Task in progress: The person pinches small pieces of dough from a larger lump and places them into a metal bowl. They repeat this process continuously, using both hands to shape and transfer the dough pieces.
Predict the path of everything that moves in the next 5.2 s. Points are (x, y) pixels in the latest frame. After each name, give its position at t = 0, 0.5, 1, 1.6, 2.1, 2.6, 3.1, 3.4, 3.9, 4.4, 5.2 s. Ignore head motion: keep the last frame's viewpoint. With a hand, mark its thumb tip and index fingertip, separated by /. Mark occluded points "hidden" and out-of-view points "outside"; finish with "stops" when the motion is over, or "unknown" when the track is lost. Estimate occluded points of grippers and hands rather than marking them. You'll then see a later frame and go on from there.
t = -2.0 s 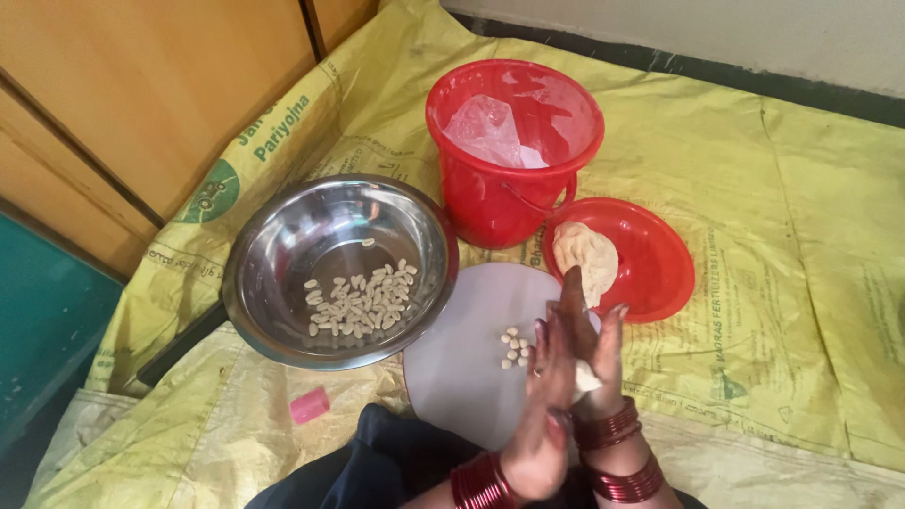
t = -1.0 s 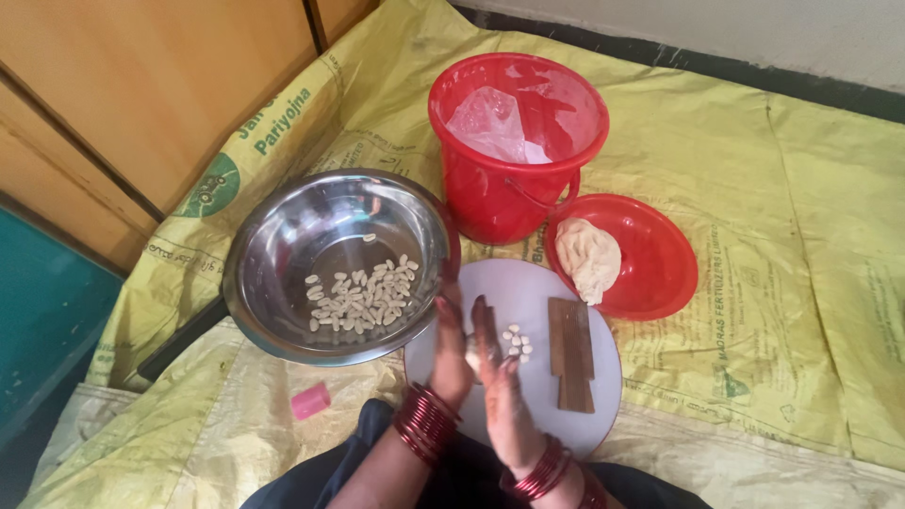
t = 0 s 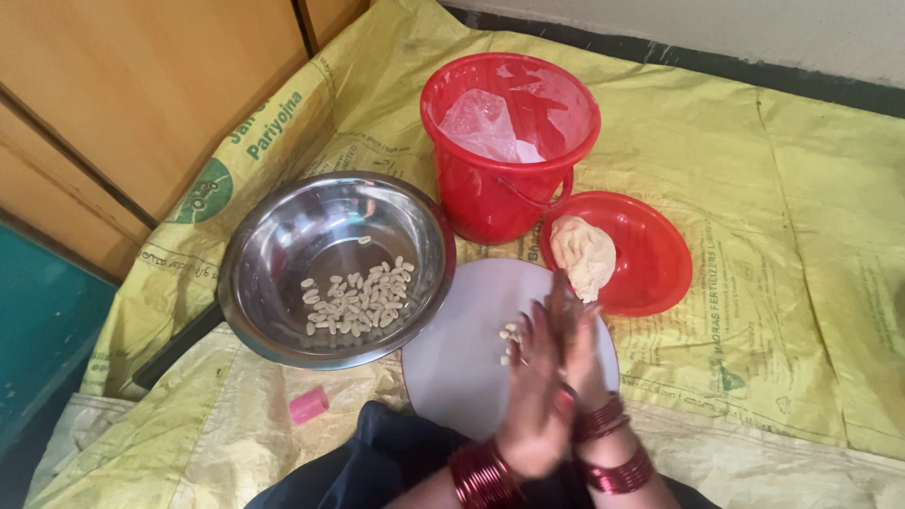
rolled dough strip: (500, 354) (464, 359) (569, 367) (572, 371) (574, 374) (530, 362) (488, 351) (493, 345) (513, 343) (497, 348) (469, 333)
left hand: (572, 389)/(538, 317) (422, 301)/(428, 258) (543, 367)/(550, 316) (480, 323)/(486, 275) (560, 390)/(554, 323) (433, 300)/(413, 263) (491, 310)/(516, 324) (503, 319)/(512, 339) (508, 355)/(513, 339) (506, 339)/(506, 353) (476, 311)/(491, 305)
right hand: (597, 305)/(546, 277) (519, 358)/(481, 312) (630, 303)/(582, 264) (564, 341)/(520, 287) (632, 309)/(593, 271) (504, 357)/(470, 315) (508, 335)/(502, 321) (515, 345)/(512, 320) (540, 342)/(530, 330) (510, 348)/(512, 332) (520, 338)/(506, 325)

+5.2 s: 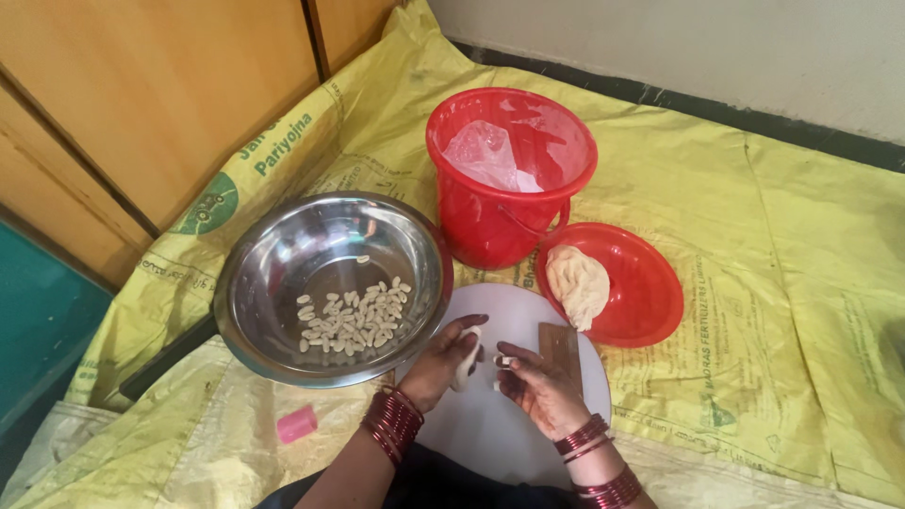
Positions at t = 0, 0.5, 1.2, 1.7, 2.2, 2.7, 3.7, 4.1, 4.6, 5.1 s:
rolled dough strip: (467, 356) (475, 347) (492, 359) (477, 352) (457, 356) (477, 370) (486, 370) (514, 374) (493, 364) (475, 354)
small dough piece: (505, 361) (457, 378) (462, 385) (465, 390) (524, 384) (524, 384) hidden hidden hidden hidden
small dough piece: hidden hidden hidden hidden hidden hidden hidden hidden (520, 362) (535, 350)
left hand: (474, 335)/(489, 329) (414, 322)/(474, 308) (433, 320)/(480, 311) (421, 321)/(458, 307) (469, 339)/(469, 333) (491, 368)/(488, 349) (501, 382)/(503, 378) (496, 376)/(513, 366) (503, 372)/(507, 360) (492, 358)/(495, 358)
right hand: (516, 363)/(502, 350) (480, 413)/(464, 376) (487, 412)/(472, 356) (469, 408)/(465, 372) (538, 379)/(540, 373) (541, 366)/(538, 351) (509, 385)/(506, 371) (529, 365)/(520, 366) (511, 371)/(508, 355) (545, 354)/(534, 337)

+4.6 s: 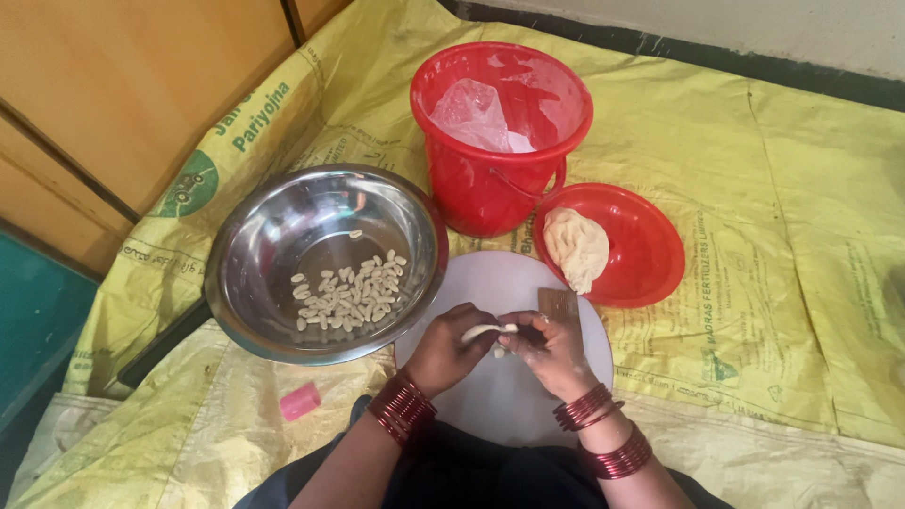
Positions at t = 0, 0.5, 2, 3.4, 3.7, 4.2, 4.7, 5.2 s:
rolled dough strip: (482, 331) (464, 323) (478, 347) (512, 337) (464, 313) (465, 318) (463, 325) (458, 319)
small dough piece: (511, 328) (525, 315) hidden hidden hidden hidden hidden hidden
small dough piece: hidden hidden hidden hidden (508, 342) (487, 349) (466, 356) (442, 364)
left hand: (492, 338)/(497, 326) (481, 325)/(484, 325) (487, 336)/(490, 333) (490, 355)/(504, 344) (472, 313)/(467, 300) (392, 288)/(449, 269) (391, 292)/(447, 269) (387, 293)/(438, 270)
right hand: (501, 338)/(498, 321) (535, 319)/(524, 302) (513, 360)/(521, 347) (527, 328)/(523, 331) (525, 341)/(514, 337) (451, 378)/(446, 352) (476, 407)/(445, 342) (481, 413)/(444, 349)

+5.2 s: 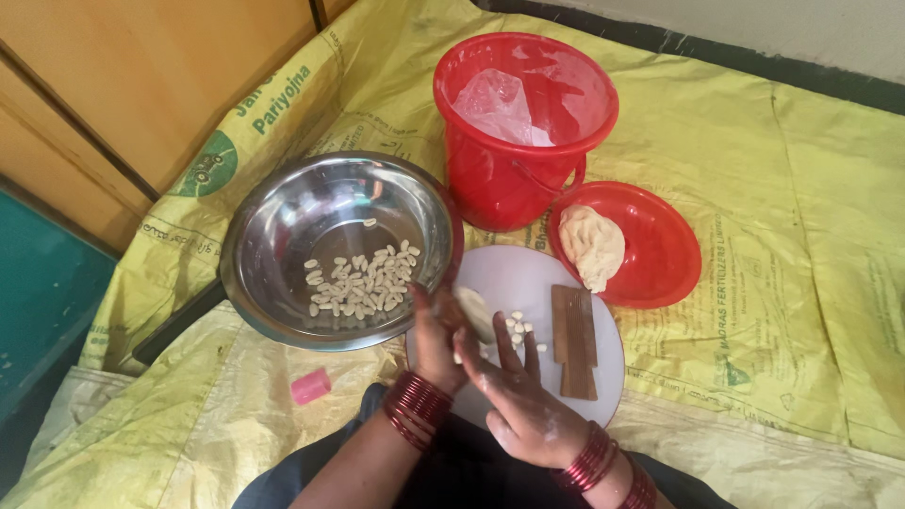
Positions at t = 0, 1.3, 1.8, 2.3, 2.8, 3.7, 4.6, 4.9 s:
rolled dough strip: (475, 312) (458, 310) (489, 335) (504, 346) (497, 334) (490, 317) (481, 315) (479, 309)
small dough piece: (458, 356) (530, 337) hidden hidden hidden hidden hidden hidden
left hand: (406, 283)/(456, 262) (456, 292)/(459, 283) (504, 339)/(507, 327) (513, 354)/(520, 342) (512, 352)/(515, 343) (442, 286)/(490, 277) (402, 287)/(460, 270) (409, 281)/(458, 260)
right hand: (495, 408)/(462, 342) (516, 346)/(535, 335) (526, 354)/(517, 323) (528, 342)/(523, 332) (522, 348)/(515, 330) (490, 360)/(492, 343) (469, 401)/(461, 324) (475, 414)/(461, 336)

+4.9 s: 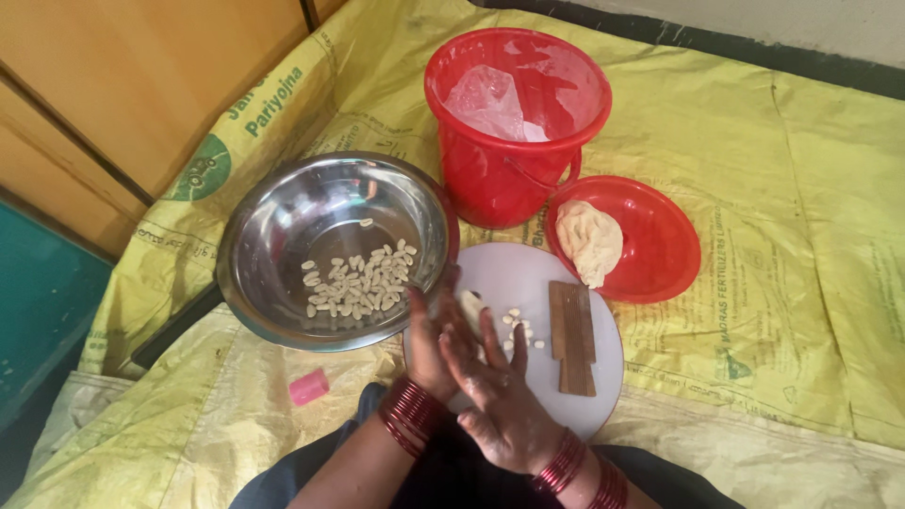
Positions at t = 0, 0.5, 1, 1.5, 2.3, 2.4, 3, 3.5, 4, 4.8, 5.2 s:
rolled dough strip: (471, 308) (477, 312) (475, 314) (476, 316) (477, 333) (480, 333) (464, 343) (448, 322) (453, 335) (476, 345) (471, 328)
left hand: (400, 280)/(450, 259) (412, 285)/(459, 263) (403, 287)/(456, 265) (414, 292)/(459, 270) (505, 335)/(505, 339) (501, 334)/(504, 338) (492, 340)/(497, 341) (441, 289)/(458, 293) (472, 305)/(481, 302) (483, 301)/(503, 313) (438, 280)/(470, 271)
right hand: (465, 414)/(451, 335) (476, 403)/(456, 332) (477, 393)/(457, 328) (476, 378)/(458, 328) (508, 339)/(511, 303) (503, 347)/(507, 308) (532, 327)/(527, 314) (547, 329)/(546, 323) (485, 370)/(477, 362) (493, 339)/(490, 330) (508, 337)/(502, 329)

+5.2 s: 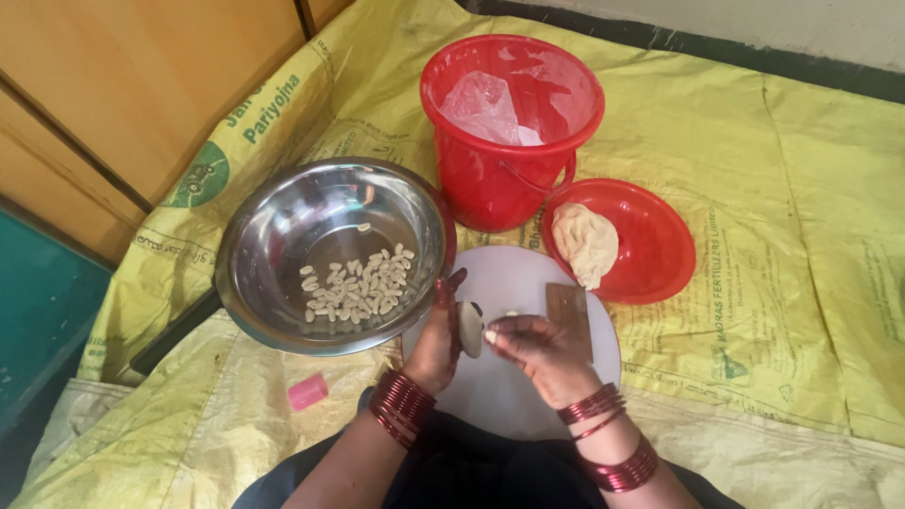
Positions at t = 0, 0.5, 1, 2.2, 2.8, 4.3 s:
rolled dough strip: (470, 328) (467, 318) hidden (477, 325) (459, 313) (458, 328)
small dough piece: (491, 336) (457, 353) hidden hidden (440, 346) hidden
left hand: (437, 281)/(468, 272) (406, 289)/(439, 263) (430, 304)/(472, 288) (410, 295)/(451, 275) (395, 281)/(437, 263) (457, 299)/(466, 303)
right hand: (507, 337)/(501, 329) (471, 371)/(460, 346) (462, 378)/(460, 305) (484, 402)/(459, 332) (490, 413)/(449, 345) (555, 316)/(559, 307)

